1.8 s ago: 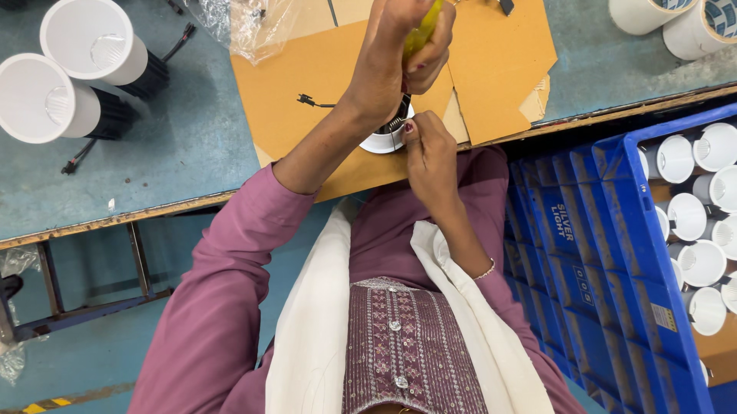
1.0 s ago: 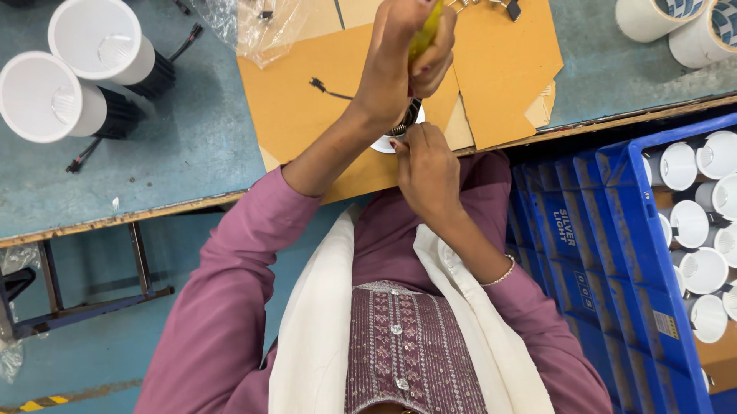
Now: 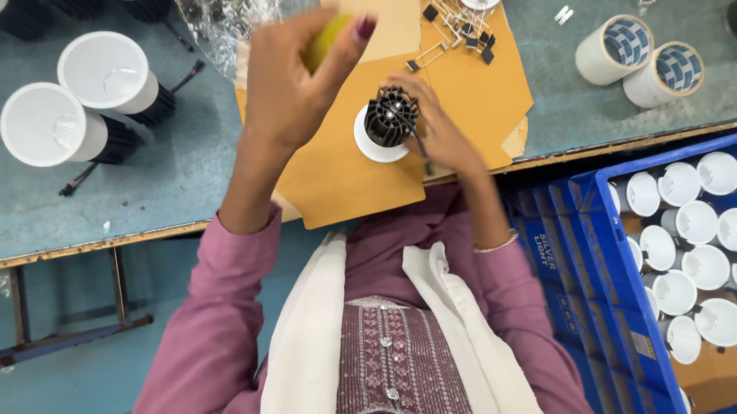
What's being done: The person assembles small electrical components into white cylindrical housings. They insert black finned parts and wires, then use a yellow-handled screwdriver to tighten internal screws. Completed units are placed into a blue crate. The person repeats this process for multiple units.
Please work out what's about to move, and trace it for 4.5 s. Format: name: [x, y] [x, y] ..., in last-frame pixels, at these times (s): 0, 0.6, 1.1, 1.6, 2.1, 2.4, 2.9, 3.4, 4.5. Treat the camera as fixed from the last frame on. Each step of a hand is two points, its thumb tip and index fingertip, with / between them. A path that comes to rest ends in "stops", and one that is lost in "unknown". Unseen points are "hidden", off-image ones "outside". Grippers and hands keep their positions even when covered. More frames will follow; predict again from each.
yellow-handled screwdriver: [321, 49] [295, 115] stops
white housing with black finned heat sink and wire: [387, 123] [380, 123] [380, 123] [380, 123] [380, 123] [380, 123] [380, 123] [368, 105] [391, 125]
metal spring clip with black tip: hidden [437, 54] [432, 98] [426, 194] [412, 187] [410, 188] [404, 193] [408, 189] [431, 169]
left hand: [357, 36]/[324, 62] [331, 99]/[318, 78] [359, 130]/[358, 119] [417, 175]/[427, 162] [407, 176]/[409, 173] [400, 172]/[401, 171] [407, 165]/[397, 152] [354, 114]/[403, 70] [381, 142]/[410, 103]
right hand: [402, 143]/[394, 88] [434, 70]/[444, 59] [443, 91]/[442, 86] [427, 202]/[411, 212] [415, 183]/[406, 187] [418, 174]/[409, 182] [404, 198]/[393, 191] [408, 199]/[397, 200] [438, 172]/[423, 181]

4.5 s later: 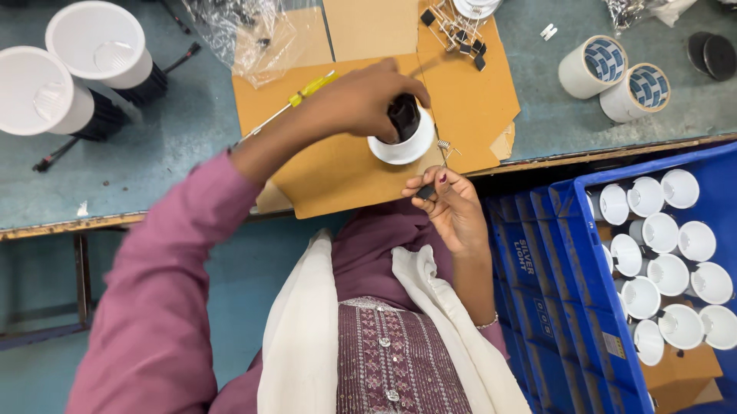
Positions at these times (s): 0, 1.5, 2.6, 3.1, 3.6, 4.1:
white housing with black finned heat sink and wire: [401, 123] [411, 130] [406, 137] [409, 140] [416, 143] [417, 145]
metal spring clip with black tip: [436, 170] [411, 164] [414, 146] [416, 145] [422, 143] [429, 159]
left hand: [389, 139]/[422, 104] [405, 133]/[410, 121] [403, 144]/[414, 125] [401, 146]/[410, 127] [406, 150]/[415, 133] [417, 157]/[431, 117]
right hand: [443, 174]/[427, 182] [413, 158]/[400, 169] [416, 159]/[413, 115] [420, 148]/[410, 117] [430, 148]/[416, 123] [429, 162]/[442, 158]

